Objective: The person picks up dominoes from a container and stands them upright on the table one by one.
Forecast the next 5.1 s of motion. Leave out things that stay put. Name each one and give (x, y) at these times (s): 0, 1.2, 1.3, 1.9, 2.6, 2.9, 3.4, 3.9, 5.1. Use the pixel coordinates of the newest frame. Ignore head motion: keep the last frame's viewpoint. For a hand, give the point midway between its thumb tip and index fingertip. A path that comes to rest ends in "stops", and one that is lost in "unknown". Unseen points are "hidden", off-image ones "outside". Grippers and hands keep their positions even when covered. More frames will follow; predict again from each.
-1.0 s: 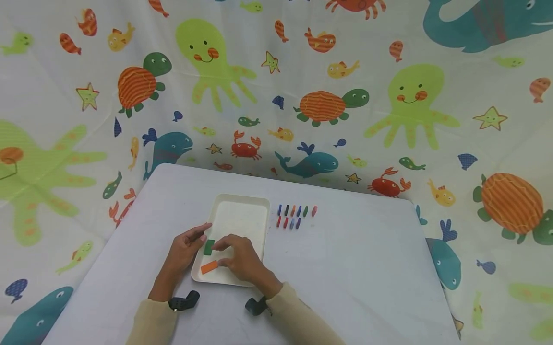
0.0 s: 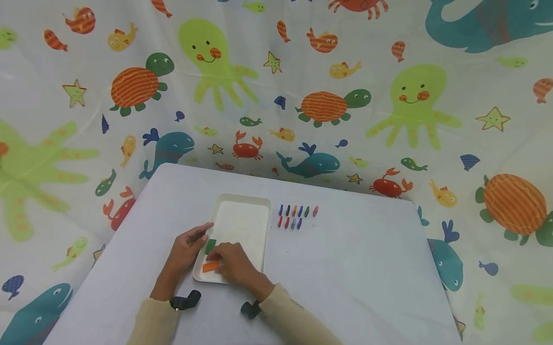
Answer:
orange domino: (211, 266) (219, 261) (220, 259) (225, 250) (238, 234) (244, 228) (255, 220) (267, 216) (299, 209)
right hand: (206, 265) (214, 261) (215, 259) (217, 250) (230, 233) (237, 228) (249, 220) (260, 214) (294, 209)

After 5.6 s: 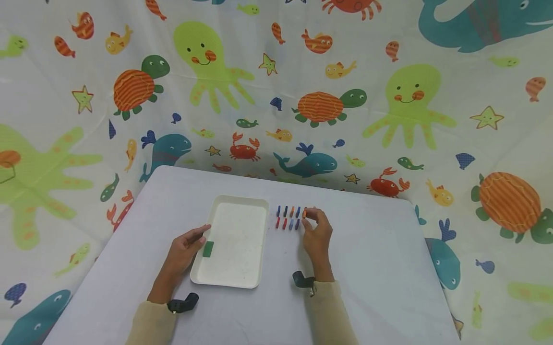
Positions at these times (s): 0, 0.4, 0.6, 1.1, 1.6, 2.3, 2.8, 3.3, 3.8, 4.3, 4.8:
right hand: (300, 214) (301, 218) (300, 220) (300, 223) (301, 220) (294, 211) (275, 213) (253, 220) (230, 228) (215, 234) (206, 239)

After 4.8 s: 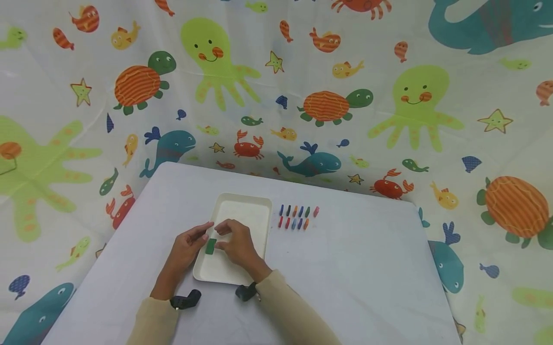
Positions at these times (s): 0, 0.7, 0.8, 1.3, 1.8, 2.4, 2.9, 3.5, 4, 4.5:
green domino: (211, 246) (210, 247) (210, 247) (218, 250) (217, 253) (217, 252) (220, 249) (223, 242) (227, 238) (231, 233)
right hand: (209, 238) (205, 241) (205, 241) (213, 245) (211, 250) (210, 253) (212, 251) (215, 243) (219, 239) (224, 234)

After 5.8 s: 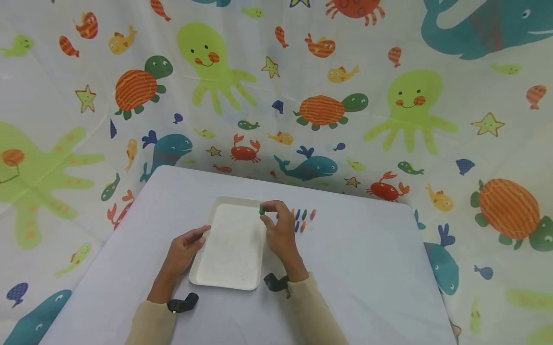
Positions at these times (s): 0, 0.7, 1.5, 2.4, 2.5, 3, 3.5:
green domino: (262, 211) (282, 206) (309, 210) (314, 225) stops
right hand: (256, 210) (278, 204) (305, 210) (310, 225) stops

